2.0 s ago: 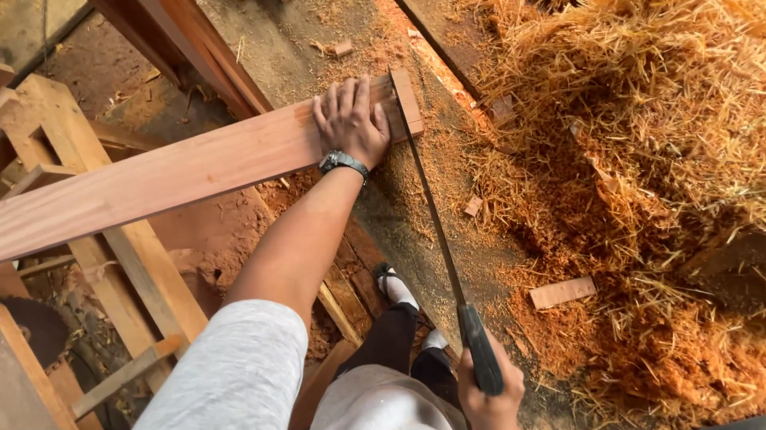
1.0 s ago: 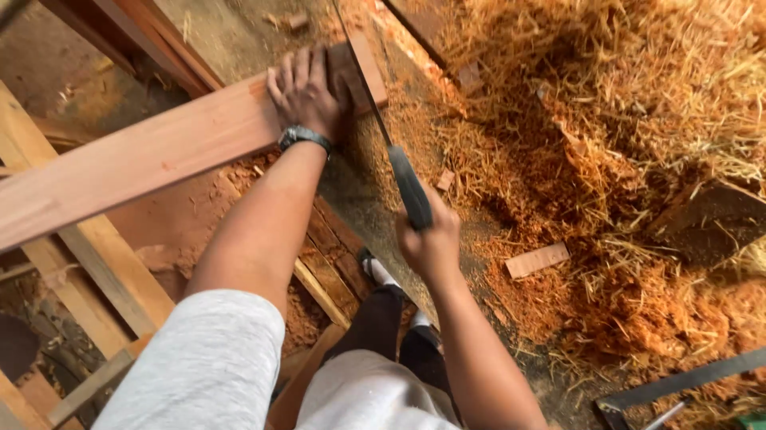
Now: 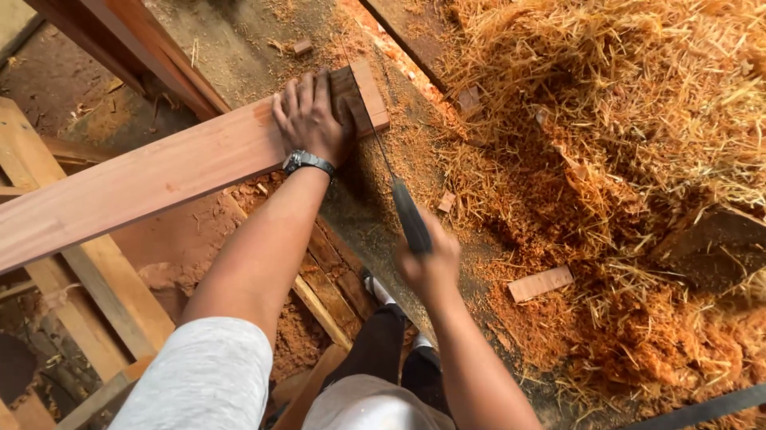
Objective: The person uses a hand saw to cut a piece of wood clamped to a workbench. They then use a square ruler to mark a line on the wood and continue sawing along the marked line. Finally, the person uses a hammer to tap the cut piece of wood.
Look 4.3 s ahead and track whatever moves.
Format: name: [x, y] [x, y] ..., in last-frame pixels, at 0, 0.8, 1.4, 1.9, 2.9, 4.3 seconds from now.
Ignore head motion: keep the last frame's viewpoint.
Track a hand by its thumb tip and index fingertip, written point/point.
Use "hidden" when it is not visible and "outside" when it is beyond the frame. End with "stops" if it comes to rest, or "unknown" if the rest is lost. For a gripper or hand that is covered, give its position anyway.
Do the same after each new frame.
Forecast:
hand saw with black handle: [388, 161] [375, 120] [370, 105] [360, 89] [416, 230] [399, 191]
long reddish wooden plank: [182, 167] [179, 160] [167, 163] [160, 163] [167, 158] [182, 147]
left hand: [344, 94]/[320, 67] [337, 82]/[315, 51] [333, 79]/[315, 54] [333, 80]/[315, 54] [328, 85]/[312, 54] [336, 69]/[315, 43]
right hand: [408, 233]/[409, 207] [398, 208]/[399, 185] [400, 193]/[397, 187] [383, 186]/[380, 153] [443, 315]/[449, 288] [429, 270]/[433, 239]

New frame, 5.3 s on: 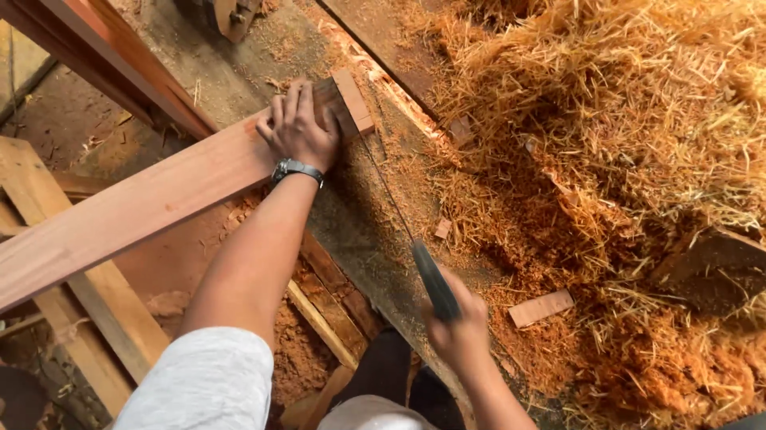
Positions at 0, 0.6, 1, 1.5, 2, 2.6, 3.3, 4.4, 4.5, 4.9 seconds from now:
hand saw with black handle: [399, 213] [397, 213] [374, 156] [499, 229] [493, 225] stops
long reddish wooden plank: [177, 188] [180, 187] [182, 188] [142, 201] [92, 223] [268, 184] [269, 178] [264, 170] stops
left hand: [326, 103]/[312, 83] [326, 102]/[311, 81] [331, 106]/[313, 83] [324, 111]/[310, 85] [369, 184]/[338, 107] [376, 180]/[388, 148] [380, 154]/[368, 156] [384, 128]/[380, 124] [380, 123]/[374, 115] [391, 127]/[373, 113]
right hand: [426, 301]/[430, 267] [430, 302]/[428, 264] [398, 240]/[397, 207] [518, 346]/[538, 320] [498, 358]/[524, 309] [481, 361]/[519, 338] [461, 346]/[493, 326] [480, 338]/[506, 320] stops

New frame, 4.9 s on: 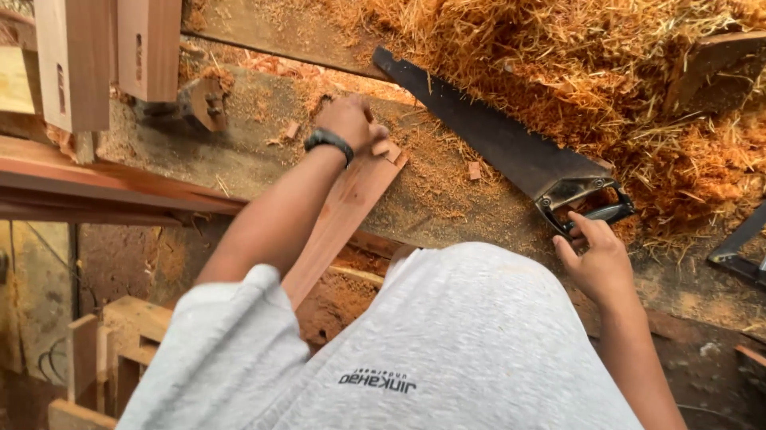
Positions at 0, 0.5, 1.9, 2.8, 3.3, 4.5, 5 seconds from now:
hand saw with black handle: [516, 150] [516, 150] [509, 150] [506, 164] [464, 197] [428, 178] [483, 223]
long reddish wooden plank: [330, 229] [349, 221] [261, 308] [256, 309] [278, 284] [303, 269] [307, 260]
left hand: [393, 129]/[372, 127] [395, 124]/[371, 111] [361, 229]/[323, 173] [357, 227]/[318, 171] [345, 159]/[322, 156] [344, 162]/[333, 162] [346, 164]/[334, 161]
right hand: [558, 240]/[570, 213] [560, 236]/[572, 211] [592, 238]/[577, 213] [583, 240]/[585, 201] [523, 254]/[521, 221] [478, 225]/[472, 197] [532, 270]/[534, 241]

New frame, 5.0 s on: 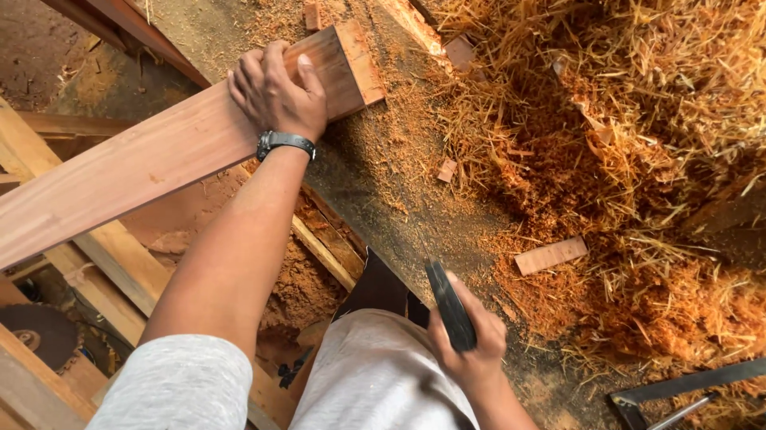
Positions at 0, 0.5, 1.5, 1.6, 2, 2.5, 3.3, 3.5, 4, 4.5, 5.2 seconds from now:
hand saw with black handle: [413, 229] [416, 234] [380, 149] [401, 204] [376, 144] [391, 182] [398, 172] [467, 188] [538, 164] [502, 113] [420, 168]
long reddish wooden plank: [182, 149] [183, 145] [171, 155] [167, 152] [165, 158] [160, 158] [137, 162] [127, 164] [77, 176] [29, 154] [71, 149]
left hand: [301, 64]/[289, 51] [304, 64]/[291, 51] [302, 57]/[291, 54] [303, 62]/[292, 52] [302, 56]/[291, 51] [301, 56]/[291, 53] [294, 49]/[278, 39] [312, 54]/[285, 42] [325, 139]/[324, 46] [300, 69]/[281, 75] [310, 5]/[284, 63]
right hand: [432, 313]/[454, 283] [436, 324]/[458, 289] [399, 236]/[416, 196] [425, 291]/[442, 255] [397, 225]/[414, 186] [415, 262]/[431, 227] [410, 263]/[428, 224] [484, 329]/[540, 341] [540, 348]/[580, 310] [554, 248]/[547, 278] [408, 342]/[440, 296]

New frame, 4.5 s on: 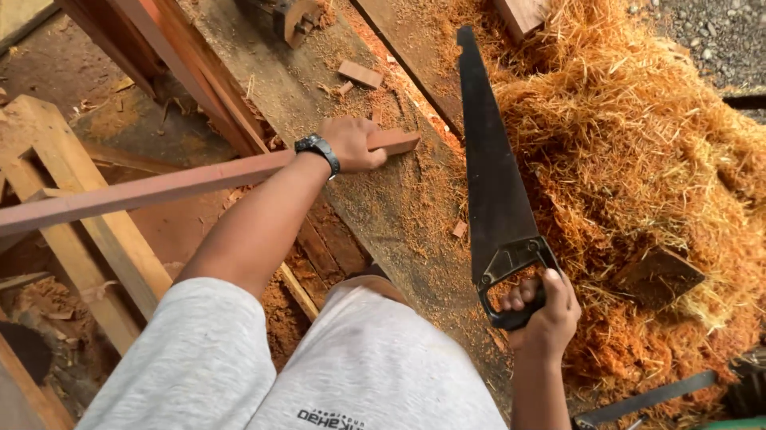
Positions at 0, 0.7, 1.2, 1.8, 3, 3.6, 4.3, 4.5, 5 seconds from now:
hand saw with black handle: [499, 197] [443, 226] [508, 240] [505, 247] stops
long reddish wooden plank: [197, 182] [214, 175] [220, 204] [219, 218] [200, 216] [218, 214] stops
metal try square with black stock: [634, 404] [634, 404] [634, 404] [657, 404] [403, 197] [397, 184] [402, 173] stops
silver and black pen: outside outside outside hidden hidden [432, 203] [415, 187] stops
left hand: [385, 153]/[368, 154] [401, 120]/[367, 147] [395, 227]/[380, 190] [405, 208]/[386, 176] [382, 166]/[388, 157] [376, 176]/[380, 176] [378, 170]/[387, 171] stops
right hand: [547, 275]/[543, 293] [464, 327]/[484, 298] [547, 359]/[562, 347] [604, 412]/[637, 422] outside [429, 205]/[430, 198] [410, 189]/[414, 187] stops

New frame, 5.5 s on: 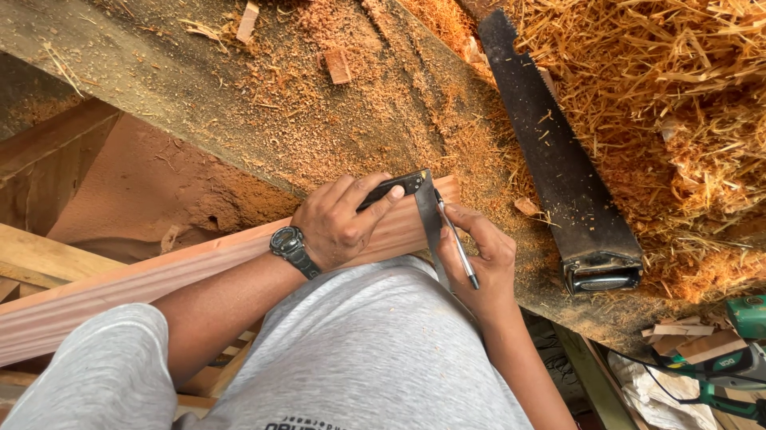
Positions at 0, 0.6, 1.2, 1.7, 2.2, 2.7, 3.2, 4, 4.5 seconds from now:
hand saw with black handle: [561, 170] [561, 170] [561, 170] [561, 170] [561, 170] [561, 170] [586, 164] [581, 311] [502, 300]
long reddish wooden plank: [191, 272] [191, 272] [191, 272] [191, 272] [191, 272] [228, 246] [169, 273] [179, 265] [183, 255]
metal try square with black stock: [429, 208] [429, 208] [432, 215] [447, 297] [682, 354] [658, 330] [652, 375] stops
silver and black pen: [457, 240] [463, 240] [467, 250] [563, 294] [626, 324] [671, 344] [655, 390] stops
left hand: [385, 212]/[399, 193] [386, 208]/[398, 193] [388, 209]/[397, 196] [397, 272]/[400, 254] [503, 341]/[512, 331] [421, 327]/[387, 291] [347, 311]/[290, 307] [411, 296]/[354, 270] [458, 243]/[391, 229]
right hand: [445, 229]/[445, 214] [452, 230]/[453, 213] [452, 238]/[451, 221] [501, 289]/[478, 265] [647, 368]/[638, 358] [668, 332]/[690, 330] [597, 308]/[605, 282] outside outside

